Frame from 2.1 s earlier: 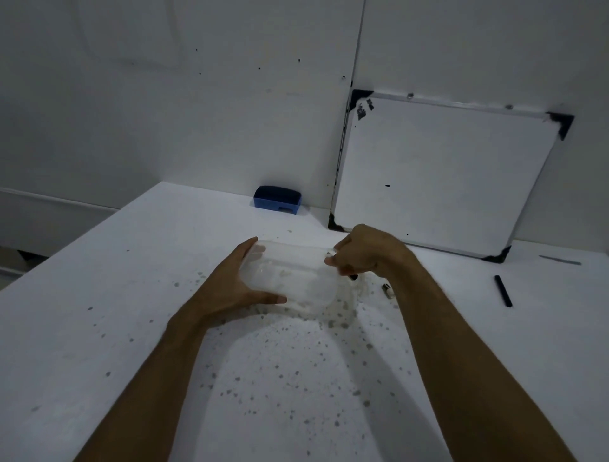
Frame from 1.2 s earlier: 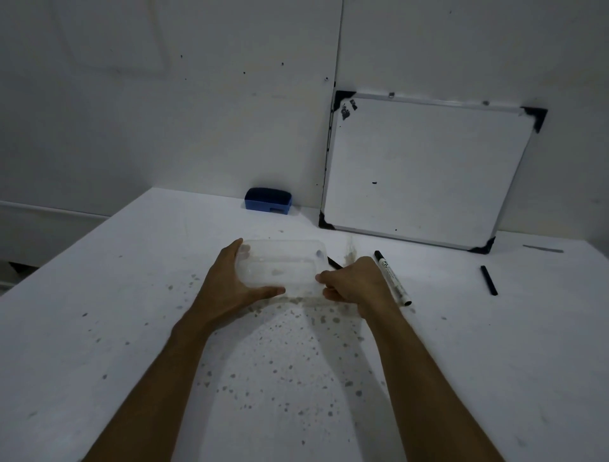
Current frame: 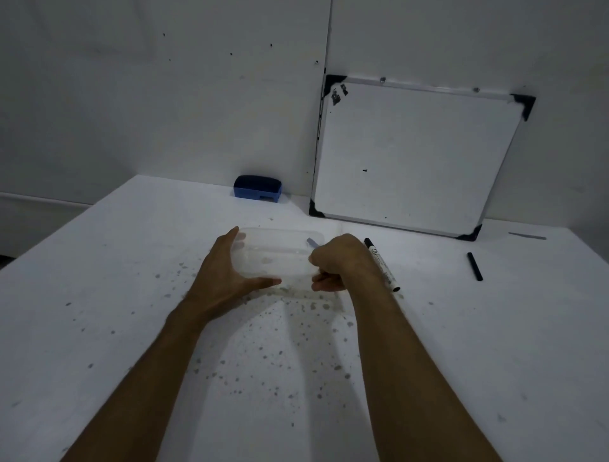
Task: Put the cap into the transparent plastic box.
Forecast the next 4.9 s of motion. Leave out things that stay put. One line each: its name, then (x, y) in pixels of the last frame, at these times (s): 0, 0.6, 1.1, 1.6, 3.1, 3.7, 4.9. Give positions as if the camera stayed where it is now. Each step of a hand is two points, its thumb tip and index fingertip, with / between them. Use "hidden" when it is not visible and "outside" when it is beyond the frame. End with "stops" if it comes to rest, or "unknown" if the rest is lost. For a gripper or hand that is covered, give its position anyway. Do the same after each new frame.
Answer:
transparent plastic box: (278, 265) (268, 272) (261, 272) (261, 272) (261, 272) (261, 272) (273, 271)
transparent plastic lid: (278, 252) (270, 240) (262, 223) (264, 215) (244, 209) (271, 249) (274, 253)
black ink cartridge: (316, 246) (316, 246) (316, 246) (316, 246) (275, 265) (234, 238) (234, 238)
left hand: (275, 275)/(245, 235) (262, 256)/(238, 226) (235, 227)/(231, 230) (212, 219)/(234, 234) (205, 230)/(209, 228) (216, 221)/(228, 214) (247, 245)/(235, 227)
right hand: (312, 253)/(314, 267) (322, 239)/(302, 254) (311, 261)/(313, 251) (336, 251)/(342, 244) (287, 251)/(287, 250) (321, 234)/(319, 226) (314, 245)/(310, 227)

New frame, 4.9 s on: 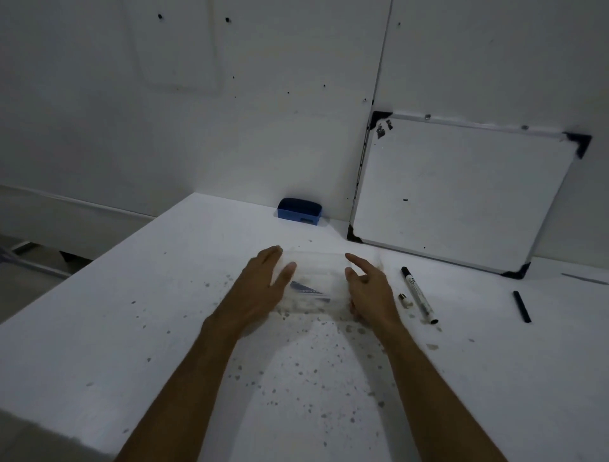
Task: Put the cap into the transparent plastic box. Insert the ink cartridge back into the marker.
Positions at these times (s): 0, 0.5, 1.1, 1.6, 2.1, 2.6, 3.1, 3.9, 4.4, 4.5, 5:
transparent plastic box: (312, 291) (311, 289) (270, 250) (276, 254) stops
transparent plastic lid: (313, 273) (313, 271) (272, 238) (280, 248) stops
black ink cartridge: (521, 307) (521, 307) (521, 307) (521, 307) (521, 307) (523, 306) (498, 290) (477, 299) (480, 304) stops
white marker with black cap: (419, 295) (419, 295) (419, 295) (419, 295) (419, 295) (419, 295) (444, 306) (426, 326) (425, 331) (425, 330) (430, 336)
left hand: (291, 263)/(279, 246) (304, 279)/(284, 243) (255, 257)/(233, 248) (292, 270)/(281, 256) (391, 292)/(386, 280) (428, 300)/(447, 297) (451, 307)/(453, 302) (446, 310)/(457, 306) (449, 315)/(457, 310) (447, 314)/(454, 309) (454, 322)/(462, 313)
right hand: (353, 269)/(349, 252) (348, 270)/(351, 259) (304, 240)/(308, 244) (333, 288)/(329, 284) (485, 314)/(477, 312) (524, 314)/(538, 318) (515, 307)/(512, 306) (501, 295)/(489, 292) (507, 297)/(497, 292) (508, 297)/(501, 291) (506, 298)/(503, 290)

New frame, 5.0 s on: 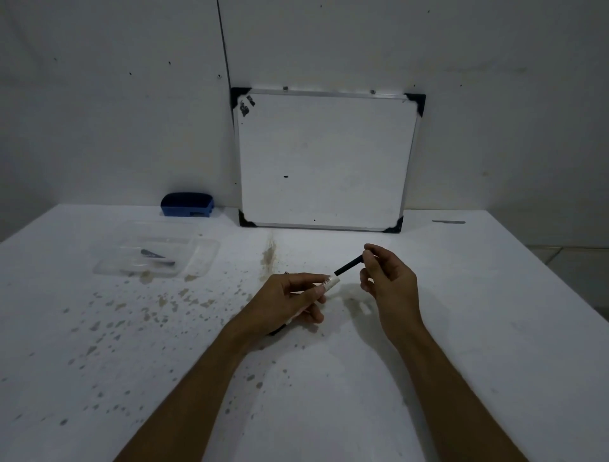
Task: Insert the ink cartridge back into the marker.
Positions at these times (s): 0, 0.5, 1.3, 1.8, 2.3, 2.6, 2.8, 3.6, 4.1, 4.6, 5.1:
white marker with black cap: (304, 306) (304, 308) (260, 289) (289, 282) (295, 279) (294, 277) (293, 280) (299, 287) (299, 275) (308, 255) (322, 253)
small white marker end plug: hidden hidden (291, 273) (326, 256) (322, 264) (324, 265) (323, 272) (320, 282) (335, 270) (331, 232) (315, 238)
left hand: (322, 288)/(331, 277) (323, 287)/(330, 280) (268, 264)/(276, 261) (305, 265)/(308, 258) (306, 273)/(311, 258) (304, 277)/(306, 259) (301, 278)/(307, 264) (309, 286)/(315, 276) (294, 272)/(297, 269) (300, 261)/(296, 267) (267, 270)/(250, 251)
right hand: (366, 255)/(363, 248) (352, 263)/(352, 255) (289, 272)/(293, 269) (332, 255)/(330, 245) (326, 265)/(324, 256) (333, 264)/(325, 258) (330, 271)/(320, 266) (323, 277)/(325, 277) (339, 268)/(335, 263) (312, 258)/(304, 259) (316, 251)/(324, 251)

